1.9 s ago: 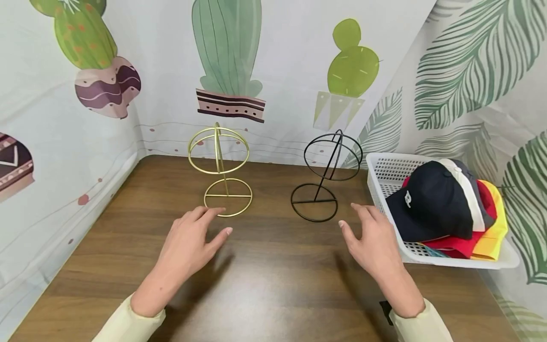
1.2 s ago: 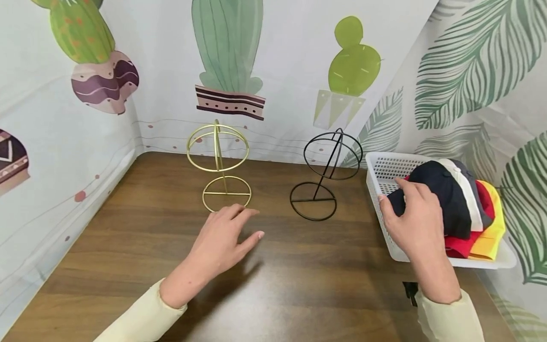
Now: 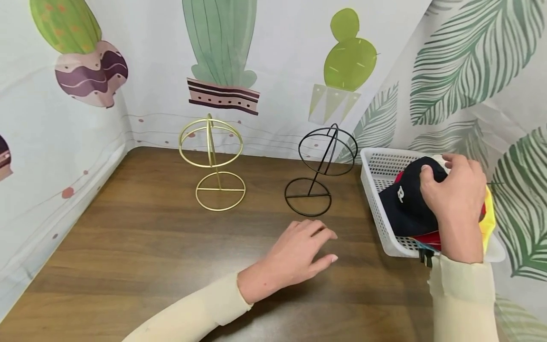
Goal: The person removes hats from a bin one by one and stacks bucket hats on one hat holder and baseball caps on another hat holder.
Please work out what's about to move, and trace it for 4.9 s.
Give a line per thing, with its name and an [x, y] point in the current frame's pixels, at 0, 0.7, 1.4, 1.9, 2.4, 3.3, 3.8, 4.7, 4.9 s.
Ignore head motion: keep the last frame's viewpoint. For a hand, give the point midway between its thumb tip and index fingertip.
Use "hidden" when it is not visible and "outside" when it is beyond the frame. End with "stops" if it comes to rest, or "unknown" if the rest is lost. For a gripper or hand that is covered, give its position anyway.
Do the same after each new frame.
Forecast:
navy baseball cap with white R: [416, 198] [416, 198] [415, 196] [414, 196] [415, 195] [412, 193] [412, 188] [421, 183] [424, 183]
left hand: [330, 247] [373, 253] [391, 253] [388, 245] [388, 241] stops
right hand: [431, 160] [426, 161] [431, 165] [436, 173] [435, 176] [434, 173] [437, 170] [454, 168] [461, 169]

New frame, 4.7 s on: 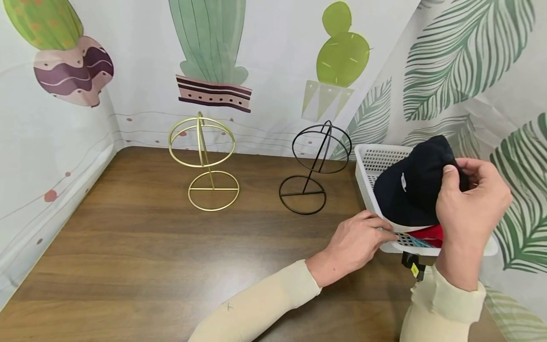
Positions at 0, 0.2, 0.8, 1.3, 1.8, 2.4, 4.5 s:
navy baseball cap with white R: [419, 182] [421, 183] [420, 183] [413, 190] [401, 194] [385, 202] [351, 165]
left hand: [383, 236] [384, 236] [374, 231] [347, 220] [336, 216] [328, 223] [288, 191]
right hand: [448, 164] [455, 165] [462, 165] [454, 169] [443, 175] [428, 182] [384, 182]

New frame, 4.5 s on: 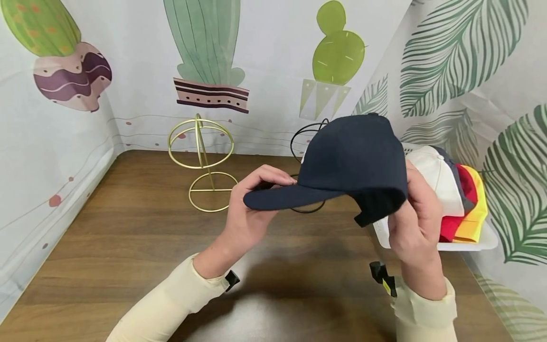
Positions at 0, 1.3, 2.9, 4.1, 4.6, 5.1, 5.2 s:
navy baseball cap with white R: [346, 163] [333, 145] [337, 154] [350, 195] [340, 204] [332, 211] [329, 215]
left hand: [286, 190] [271, 174] [269, 182] [324, 245] [270, 235] [263, 172] [263, 169]
right hand: [378, 179] [389, 175] [391, 165] unknown

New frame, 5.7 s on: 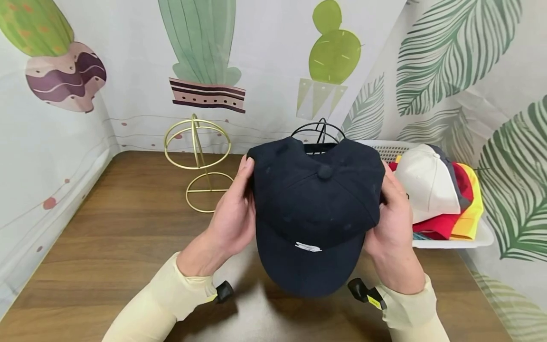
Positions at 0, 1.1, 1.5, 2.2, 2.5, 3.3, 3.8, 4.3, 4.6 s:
navy baseball cap with white R: [314, 209] [323, 160] [324, 142] [321, 144] [319, 148] [314, 162] stops
left hand: [248, 154] [271, 115] [273, 102] [275, 119] [275, 128] [276, 146] stops
right hand: [364, 159] [364, 124] [358, 109] [350, 127] [348, 137] [340, 151] stops

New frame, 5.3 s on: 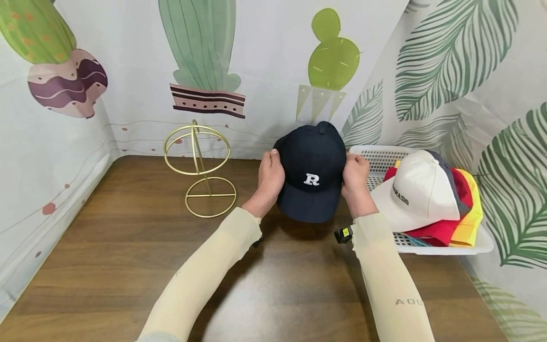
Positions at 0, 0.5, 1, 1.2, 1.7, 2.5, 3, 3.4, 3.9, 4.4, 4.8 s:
white baseball cap with black lettering: [416, 192] [416, 192] [416, 192] [416, 192] [416, 192] [416, 192] [416, 192] [416, 192] [404, 191] stops
left hand: [272, 155] [267, 152] [266, 150] [268, 150] [285, 156] [347, 204] [368, 227] [378, 235] [378, 240] stops
right hand: [339, 154] [348, 155] [358, 146] [366, 141] [383, 132] [422, 127] [422, 136] [418, 144] [422, 154] [423, 163] [423, 163]

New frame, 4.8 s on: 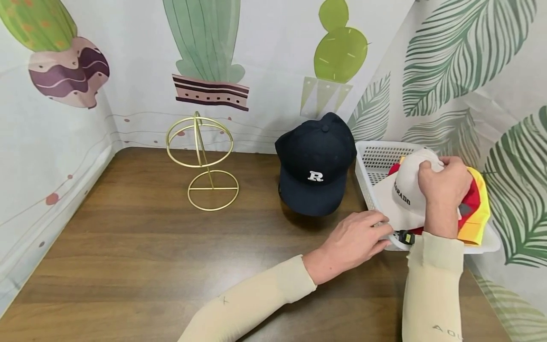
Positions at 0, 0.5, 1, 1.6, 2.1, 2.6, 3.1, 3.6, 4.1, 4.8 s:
white baseball cap with black lettering: [410, 188] [408, 188] [407, 186] [404, 184] [408, 181] [410, 179] [412, 181] [416, 181] [421, 177] [423, 177]
right hand: [429, 160] [429, 156] [426, 154] [423, 151] [429, 147] [435, 148] [441, 151] [446, 151] [457, 148] [465, 149]

